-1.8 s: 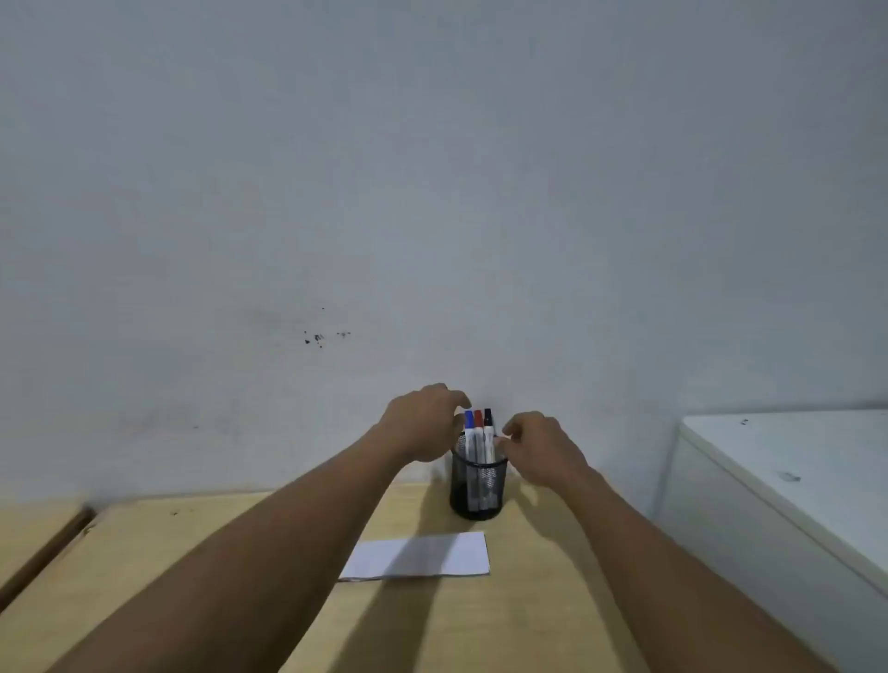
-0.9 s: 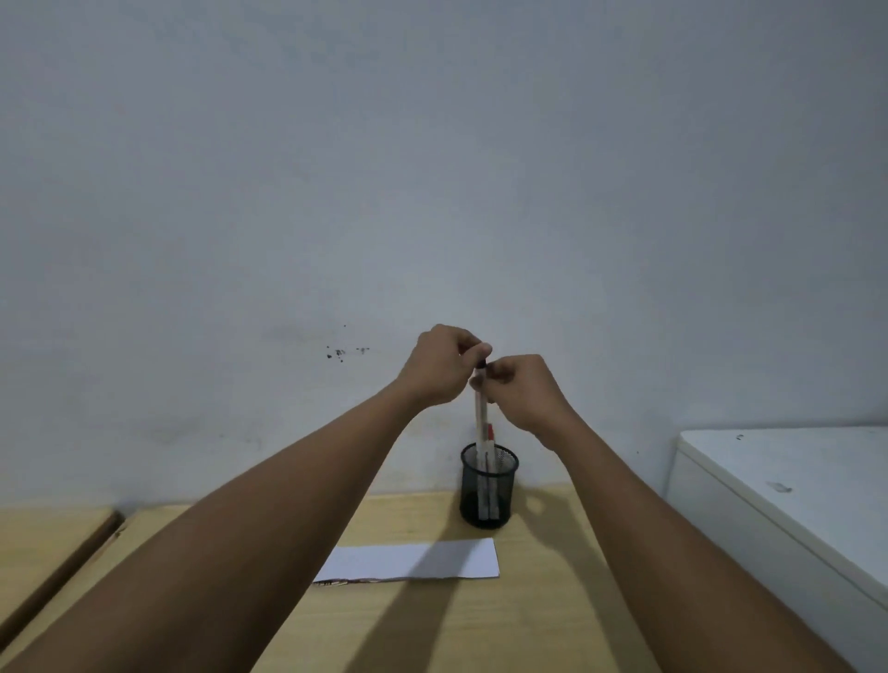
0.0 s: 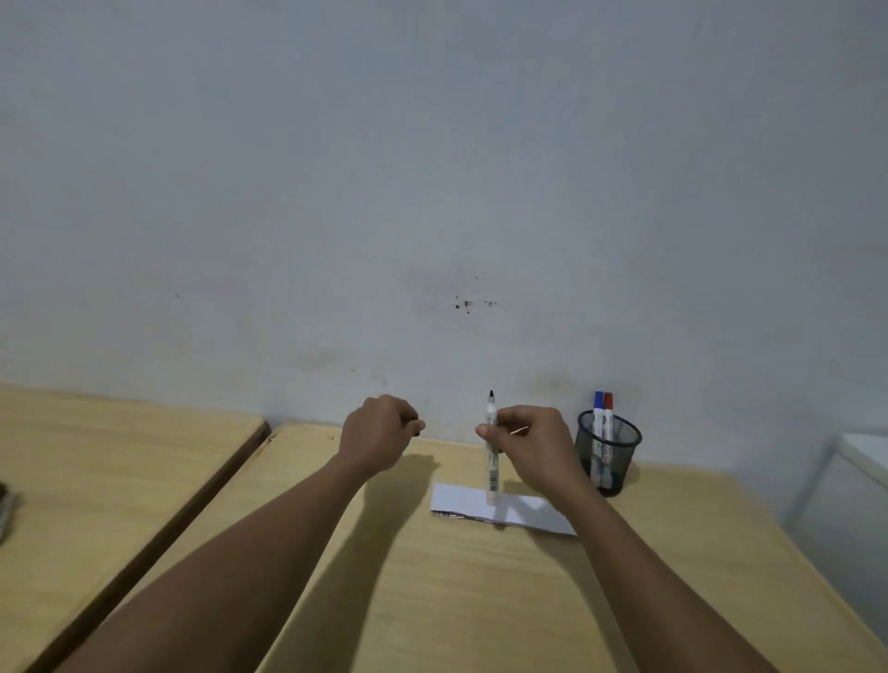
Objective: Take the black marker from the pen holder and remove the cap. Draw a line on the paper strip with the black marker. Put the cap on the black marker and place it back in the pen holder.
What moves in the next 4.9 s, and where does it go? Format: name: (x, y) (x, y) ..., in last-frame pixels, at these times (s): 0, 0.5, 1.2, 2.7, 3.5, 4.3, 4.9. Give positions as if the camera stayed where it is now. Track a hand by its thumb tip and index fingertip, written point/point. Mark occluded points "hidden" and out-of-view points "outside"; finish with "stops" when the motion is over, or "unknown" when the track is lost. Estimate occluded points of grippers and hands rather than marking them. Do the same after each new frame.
black marker: (491, 447) (483, 466) (472, 448) (475, 447) (562, 398) (715, 369) (648, 387)
black marker cap: hidden hidden (408, 460) (408, 460) (492, 415) (645, 375) (651, 348)
left hand: (418, 420)/(418, 431) (414, 456)/(409, 445) (435, 497)/(432, 499) (437, 499)/(426, 498) (485, 418)/(485, 411) (645, 379)/(643, 369) (639, 342)/(641, 333)
right hand: (479, 426)/(484, 428) (481, 437)/(494, 425) (447, 453)/(450, 470) (449, 451)/(450, 467) (525, 396)/(517, 410) (675, 356)/(654, 386) (648, 371)/(651, 367)

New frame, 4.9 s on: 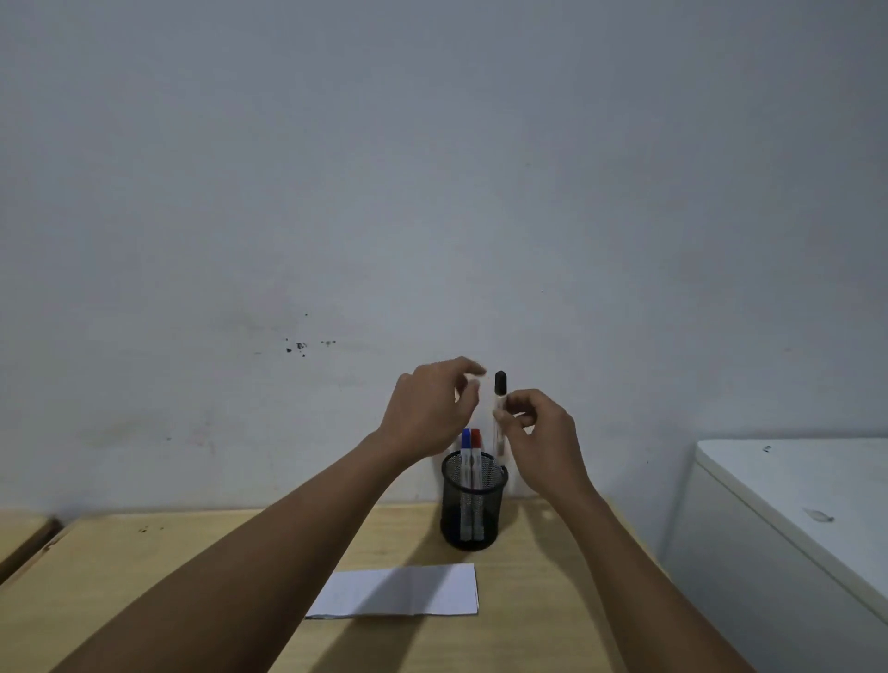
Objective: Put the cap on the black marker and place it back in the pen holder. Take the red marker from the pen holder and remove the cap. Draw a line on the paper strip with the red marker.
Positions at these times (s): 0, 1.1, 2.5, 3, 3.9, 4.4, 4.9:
black marker: (499, 426) hidden hidden (476, 485) stops
black marker cap: (499, 382) hidden hidden (468, 437) stops
red marker: (477, 483) (476, 472) (352, 464) (367, 519) (326, 530) (319, 534) (319, 536)
red marker cap: (476, 437) hidden (247, 460) (238, 502) (224, 565) stops
left hand: (482, 378)/(487, 366) (477, 429)/(477, 421) (233, 439)/(239, 482) (225, 563)/(227, 571) (254, 609)/(260, 596) stops
right hand: (500, 407)/(502, 402) (503, 431)/(491, 401) (301, 471)/(301, 456) (324, 525)/(322, 514) (288, 549)/(286, 575) (278, 550)/(272, 574) (277, 561)/(280, 583)

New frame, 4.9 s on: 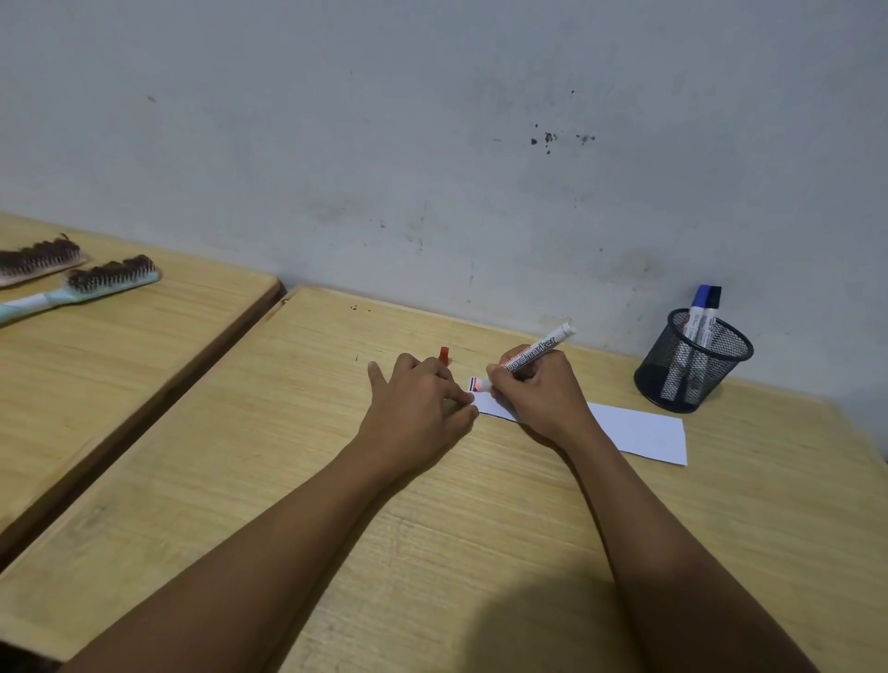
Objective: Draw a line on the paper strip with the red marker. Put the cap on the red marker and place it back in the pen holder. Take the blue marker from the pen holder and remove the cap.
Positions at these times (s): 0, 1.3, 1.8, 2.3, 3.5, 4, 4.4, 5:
red marker: (529, 355) outside outside (840, 285) (714, 347) stops
red marker cap: (444, 355) (689, 257) (881, 247) (869, 224) hidden hidden (722, 300) (722, 300)
blue marker: (687, 343) (687, 343) (687, 343) (687, 343) (728, 247) (822, 189) (785, 180) (643, 305)
blue marker cap: (701, 296) (701, 296) (701, 296) (701, 296) (682, 193) (693, 177) (631, 166) (455, 301)
left hand: (475, 399)/(470, 390) (680, 260)/(696, 247) outside outside/(869, 205) (711, 183)/(700, 180) (719, 131)/(693, 183) (630, 112)/(656, 169) (475, 308)/(462, 316)
right hand: (491, 366)/(498, 385) (794, 236)/(748, 257) outside/(879, 283) (839, 257)/(843, 245) (781, 245)/(755, 252) (753, 166)/(728, 181) (713, 158)/(676, 163) (601, 302)/(591, 283)

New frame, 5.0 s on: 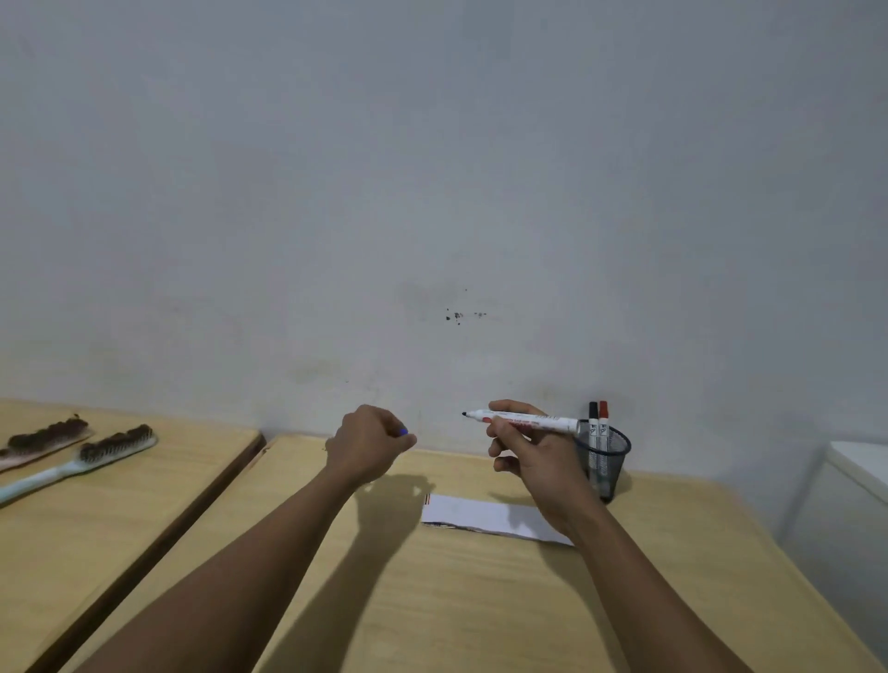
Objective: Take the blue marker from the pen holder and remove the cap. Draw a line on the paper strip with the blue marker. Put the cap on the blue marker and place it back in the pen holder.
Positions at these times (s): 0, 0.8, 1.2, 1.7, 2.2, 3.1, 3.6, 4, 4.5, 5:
blue marker: (522, 420) (487, 452) (471, 467) (469, 467) (469, 469) (541, 407) (645, 377) (644, 381) (635, 400) (613, 433)
blue marker cap: (402, 432) (398, 460) (397, 472) (397, 472) (397, 472) (471, 425) (579, 392) (616, 360) (644, 365) (615, 400)
left hand: (417, 435)/(407, 443) (424, 486)/(410, 480) (429, 505)/(419, 504) (429, 505)/(420, 506) (429, 506)/(420, 507) (467, 429)/(473, 424) (577, 395)/(575, 384) (628, 356)/(626, 344) (618, 443)/(599, 394) (613, 452)/(592, 407)
right hand: (494, 421)/(486, 409) (455, 456)/(454, 469) (443, 474)/(444, 490) (440, 474)/(441, 488) (439, 484)/(446, 497) (503, 406)/(499, 419) (595, 366)/(582, 394) (615, 385)/(623, 365) (633, 384)/(645, 344) (610, 414)/(614, 384)

